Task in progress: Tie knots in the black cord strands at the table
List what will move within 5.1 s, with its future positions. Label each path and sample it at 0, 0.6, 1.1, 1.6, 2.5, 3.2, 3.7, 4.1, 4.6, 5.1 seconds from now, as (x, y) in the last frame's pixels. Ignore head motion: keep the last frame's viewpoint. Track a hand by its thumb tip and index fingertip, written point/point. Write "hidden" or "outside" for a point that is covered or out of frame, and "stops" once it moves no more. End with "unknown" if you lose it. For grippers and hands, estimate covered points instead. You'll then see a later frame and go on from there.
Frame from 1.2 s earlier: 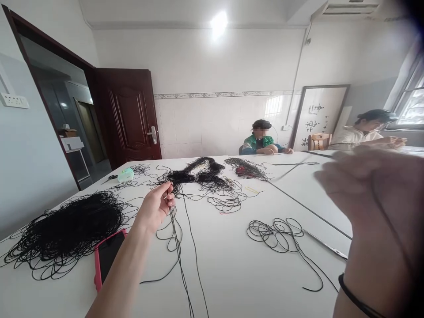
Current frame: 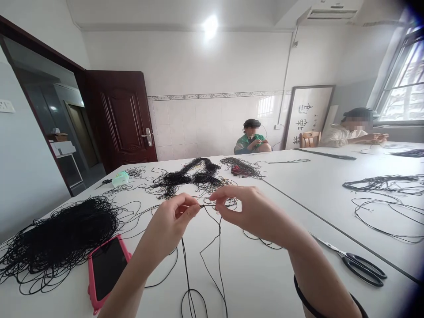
black cord strands being knotted: (200, 231) (201, 233) (195, 228) (191, 229) (200, 240) (203, 246) (198, 245) (192, 236) stops
left hand: (201, 201)/(199, 211) (201, 201)/(196, 206) (192, 190)/(191, 202) (192, 190)/(187, 198) (206, 202)/(204, 211) (215, 213)/(212, 222) (204, 199)/(206, 214) (186, 190)/(194, 195) (186, 190)/(194, 195) (195, 192)/(198, 203)
right hand: (220, 205)/(211, 204) (228, 180)/(229, 181) (205, 202)/(203, 208) (199, 213)/(190, 215) (212, 187)/(217, 201) (219, 183)/(224, 195) (209, 187)/(212, 180) (192, 206)/(194, 209) (198, 205)/(198, 214) (204, 198)/(201, 201)

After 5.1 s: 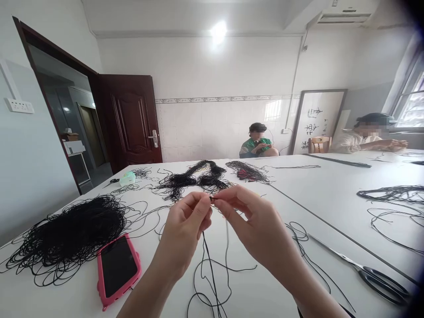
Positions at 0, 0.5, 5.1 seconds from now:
black cord strands being knotted: (208, 240) (208, 240) (272, 310)
left hand: (209, 194)/(211, 205) (209, 195)/(209, 190) unknown
right hand: (217, 200)/(213, 203) (219, 199)/(217, 209) (273, 293)/(278, 300)

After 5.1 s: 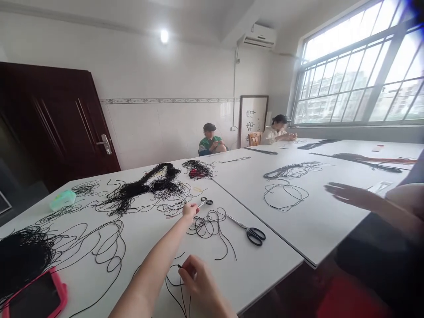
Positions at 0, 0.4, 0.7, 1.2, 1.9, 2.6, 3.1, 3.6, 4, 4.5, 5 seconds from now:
black cord strands being knotted: (178, 284) (177, 292) (192, 288) (160, 265) (162, 280) (151, 286) (99, 255) (111, 247) (110, 250) (106, 251) (105, 254)
small black-handled scissors: hidden (209, 202) (210, 204) (203, 202) (238, 195) (292, 185) hidden hidden hidden hidden hidden
right hand: (181, 272)/(184, 275) (180, 274)/(183, 278) (186, 254)/(190, 260) (205, 202)/(206, 199) unknown

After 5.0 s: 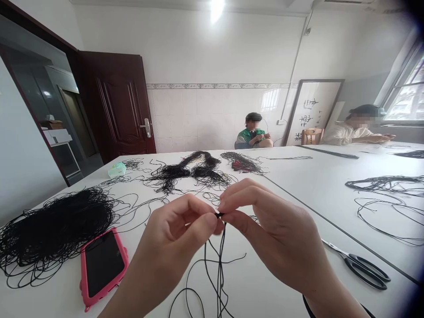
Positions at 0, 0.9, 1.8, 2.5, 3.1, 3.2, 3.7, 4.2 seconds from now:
black cord strands being knotted: (219, 249) (226, 249) (213, 240) (222, 243) (226, 246) (223, 244) (220, 246) (221, 248)
left hand: (218, 213)/(215, 229) (225, 213)/(220, 229) (214, 201)/(221, 212) (210, 216)/(220, 216) (222, 211)/(225, 230) (218, 209)/(221, 227) (217, 209)/(222, 223) (212, 221)/(222, 229)
right hand: (227, 209)/(224, 218) (237, 203)/(230, 218) (217, 220)/(213, 232) (226, 213)/(226, 215) (225, 202)/(225, 210) (219, 211)/(220, 213) (219, 224)/(220, 239) (226, 214)/(230, 223)

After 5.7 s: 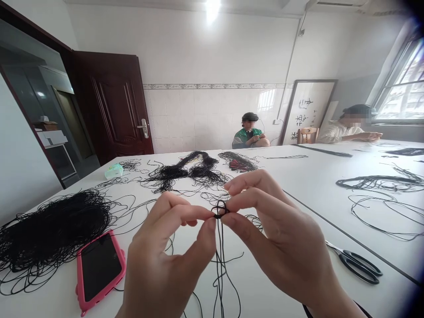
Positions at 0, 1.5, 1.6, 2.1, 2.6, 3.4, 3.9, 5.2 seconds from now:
black cord strands being knotted: (220, 246) (219, 247) (220, 247) (216, 251) (219, 251) (213, 252) (212, 253) (210, 243)
left hand: (203, 214)/(208, 224) (205, 217)/(211, 216) (204, 219)/(211, 214) (204, 219)/(210, 216) (203, 217)/(209, 220) (201, 216)/(206, 219) (200, 215)/(203, 218) (195, 213)/(199, 218)
right hand: (228, 210)/(230, 217) (225, 214)/(222, 217) (224, 215)/(220, 218) (227, 217)/(223, 225) (223, 212)/(222, 224) (220, 211)/(216, 217) (215, 215)/(210, 217) (223, 204)/(226, 225)

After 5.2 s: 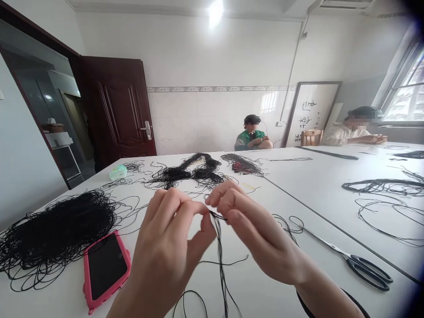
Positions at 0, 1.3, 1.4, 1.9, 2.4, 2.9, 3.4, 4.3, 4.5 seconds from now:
black cord strands being knotted: (219, 243) (198, 230) (199, 233) (214, 241) (221, 247) (226, 251) (224, 243) (231, 248) (235, 253)
left hand: (203, 213)/(207, 219) (181, 191)/(184, 196) (183, 194)/(187, 199) (198, 204)/(202, 208) (208, 209)/(211, 211) (217, 219)/(224, 213) (215, 202)/(217, 209) (215, 217)/(221, 227) (215, 221)/(227, 224)

